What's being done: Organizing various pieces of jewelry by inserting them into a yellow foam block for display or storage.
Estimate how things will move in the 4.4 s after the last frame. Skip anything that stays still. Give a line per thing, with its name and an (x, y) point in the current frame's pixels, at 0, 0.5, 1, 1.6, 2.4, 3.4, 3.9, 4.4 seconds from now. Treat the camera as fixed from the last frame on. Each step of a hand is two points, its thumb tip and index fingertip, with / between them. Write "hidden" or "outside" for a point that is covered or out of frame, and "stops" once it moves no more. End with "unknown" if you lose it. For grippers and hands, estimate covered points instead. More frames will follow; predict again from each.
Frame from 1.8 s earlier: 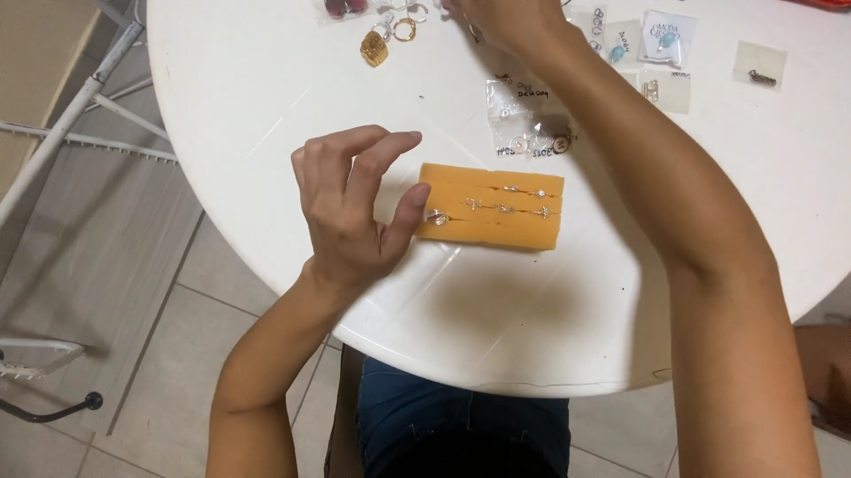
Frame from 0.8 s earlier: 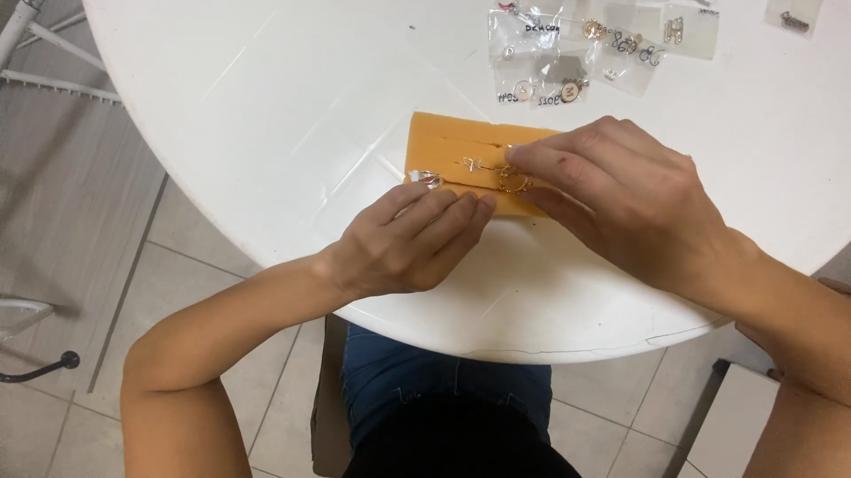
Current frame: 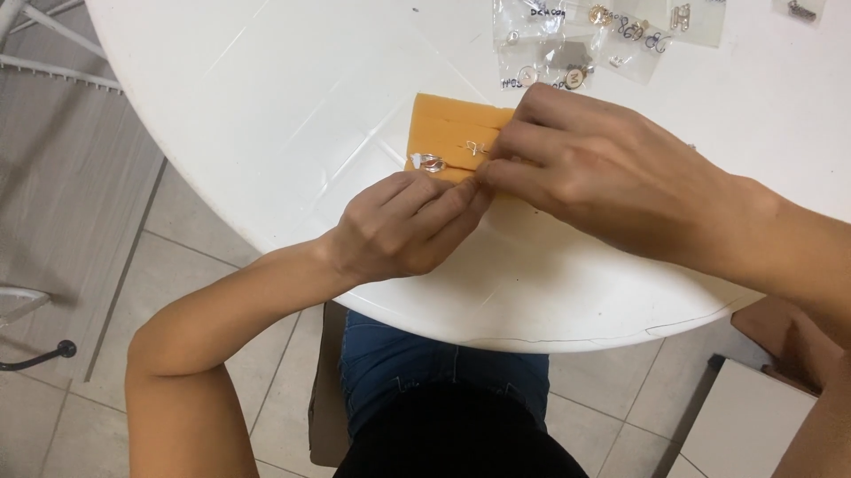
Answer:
yellow foam block: (479, 146) (480, 146) (493, 145) stops
left hand: (470, 188)/(486, 189) (469, 189)/(482, 190) (465, 184)/(464, 204) (487, 188)/(489, 166) (485, 172)/(498, 159) (441, 142)/(416, 87) outside outside
right hand: (519, 157)/(495, 166) (507, 157)/(499, 166) (498, 161)/(538, 194) (525, 188)/(532, 160) (508, 188)/(516, 175) (635, 138)/(683, 123) (622, 82)/(639, 80) outside

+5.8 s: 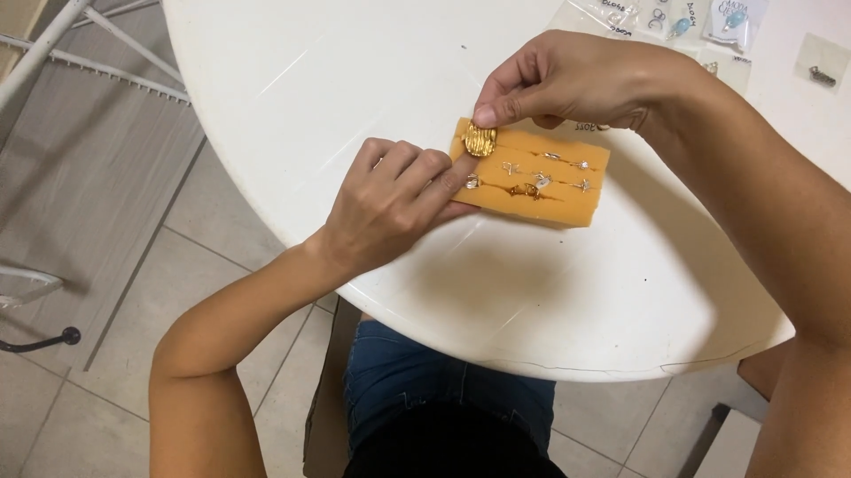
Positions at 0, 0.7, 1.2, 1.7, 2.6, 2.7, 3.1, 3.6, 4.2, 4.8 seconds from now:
gold band ring: hidden hidden outside (474, 9) (514, 77) (516, 81) (532, 33) (536, 55) (529, 74) (525, 134)
left hand: (487, 202)/(475, 155) (489, 207)/(468, 140) (449, 203)/(431, 149) (433, 136)/(429, 112) (495, 88)/(489, 70) (505, 90)/(493, 72) (520, 35)/(515, 45) (516, 69)/(506, 67) (516, 87)/(502, 78) (518, 206)/(508, 145)
right hand: (476, 123)/(479, 137) (463, 134)/(502, 115) outside unknown

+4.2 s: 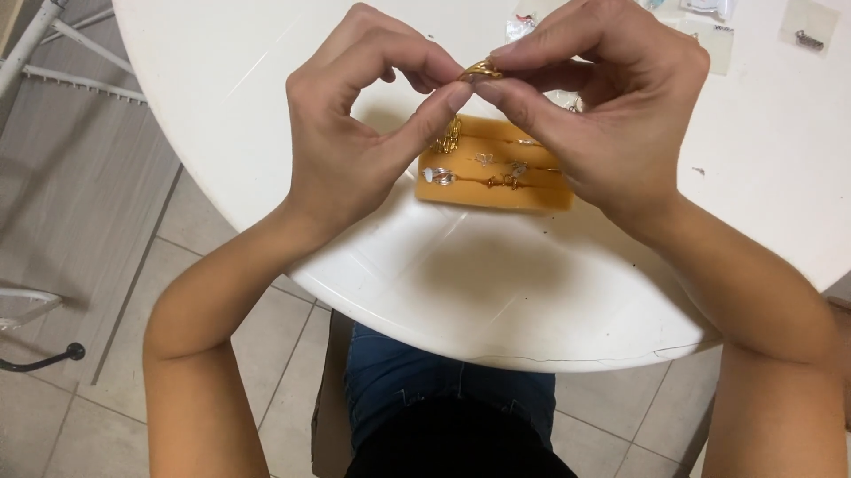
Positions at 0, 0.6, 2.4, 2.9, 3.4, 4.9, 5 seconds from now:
gold band ring: (480, 72) (489, 132) (484, 143) stops
thin silver ring: hidden hidden hidden hidden (536, 9) (521, 173) (558, 181)
left hand: (470, 86)/(454, 77) (494, 204)/(478, 143) unknown
right hand: (476, 79)/(512, 60) (484, 136)/(501, 122) (603, 88)/(603, 87) (594, 102)/(590, 99) (606, 69)/outside (528, 172)/(528, 168) (560, 178)/(567, 168)

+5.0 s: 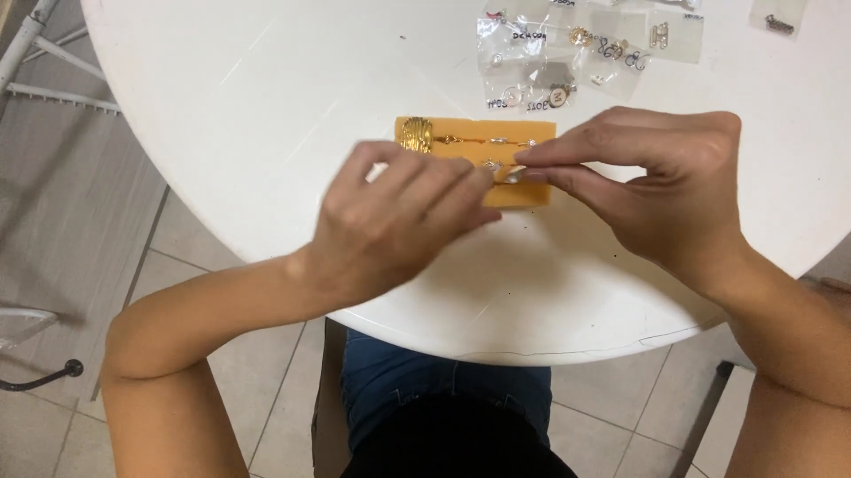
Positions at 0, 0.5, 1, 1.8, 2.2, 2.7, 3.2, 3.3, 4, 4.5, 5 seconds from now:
yellow foam block: (475, 159) (477, 164) (478, 160) (472, 162) (455, 158) (472, 162) stops
silver ring with small stone: hidden hidden hidden hidden hidden hidden hidden hidden (491, 29) (477, 17) (438, 53)
left hand: (508, 205)/(482, 175) (501, 204)/(503, 203) (503, 199)/(506, 198) (473, 216)/(441, 173) (448, 202)/(430, 174) unknown
right hand: (523, 169)/(528, 159) (532, 178)/(537, 182) (526, 176)/(523, 180) (477, 155)/(482, 147) (462, 164)/(463, 146) (445, 47)/(441, 33) (448, 9)/outside outside (496, 25)/(502, 14) (483, 22)/(500, 12) (450, 55)/(454, 22)

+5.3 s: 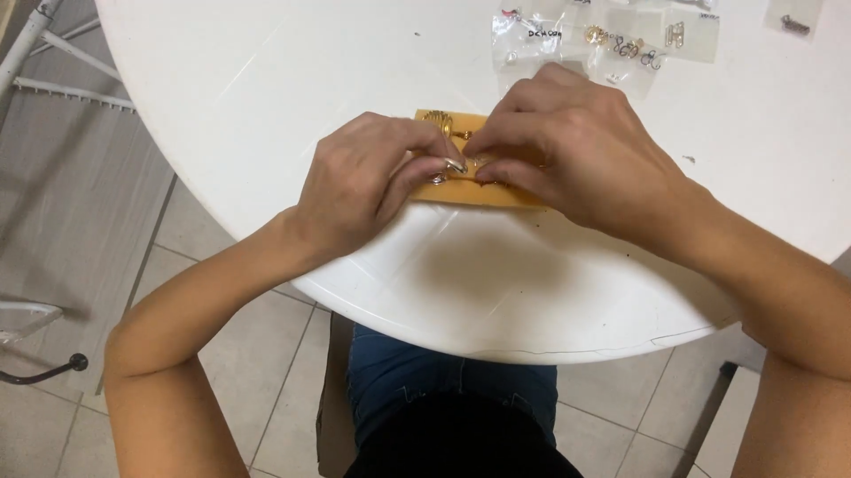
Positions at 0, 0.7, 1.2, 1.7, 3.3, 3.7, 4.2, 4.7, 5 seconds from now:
yellow foam block: (481, 159) (482, 160) (477, 161) (461, 163) (492, 168) (492, 168) (492, 168) (466, 159) (466, 157)
silver ring with small stone: (453, 165) (447, 136) (456, 149) (444, 159) stops
silver ring with oval top: hidden hidden hidden hidden hidden (531, 121) (523, 157) (456, 183) (452, 182)
left hand: (441, 155)/(442, 146) (432, 134)/(427, 132) (461, 208)/(444, 160) (455, 201)/(439, 167) (405, 159)/(392, 133) (534, 127)/(529, 115) (514, 167)/(498, 139) (442, 195)/(452, 191) (431, 193)/(451, 189)
right hand: (474, 172)/(473, 155) (455, 174)/(447, 129) (463, 141)/(465, 138) (448, 147)/(460, 151) outside (539, 112)/(543, 112) (531, 167)/(549, 146) (469, 174)/(472, 175) (467, 173)/(470, 182)

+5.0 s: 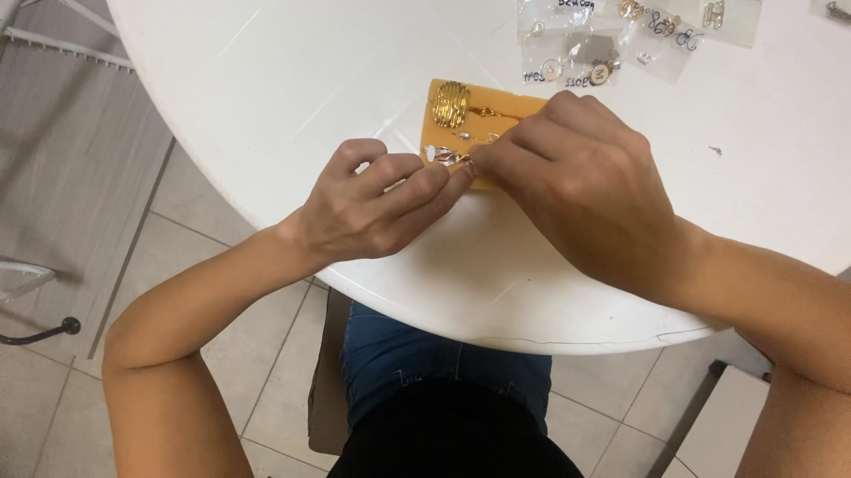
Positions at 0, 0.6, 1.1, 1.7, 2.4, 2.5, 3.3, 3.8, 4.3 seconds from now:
yellow foam block: (484, 134) (508, 136) (518, 133) (525, 138) (512, 137) (511, 139) (511, 136) (515, 133) (539, 135)
silver ring with oval top: (468, 161) (489, 157) (489, 157) (489, 157) (489, 157) (489, 157) (489, 157) (489, 157) hidden
left hand: (445, 170)/(467, 168) (456, 175)/(465, 166) (492, 201)/(478, 121) (488, 182)/(476, 87) (478, 184)/(470, 75) (476, 188)/(469, 77) (477, 190)/(470, 71) (480, 202)/(471, 70) (528, 188)/(524, 128)
right hand: (485, 151)/(488, 162) (551, 138)/(575, 93) (536, 210)/(608, 77) (544, 180)/(607, 99) (536, 112)/(548, 109) (537, 115)/(545, 110) (556, 146)/(549, 132) (550, 149)/(547, 125) (559, 129)/(548, 131)

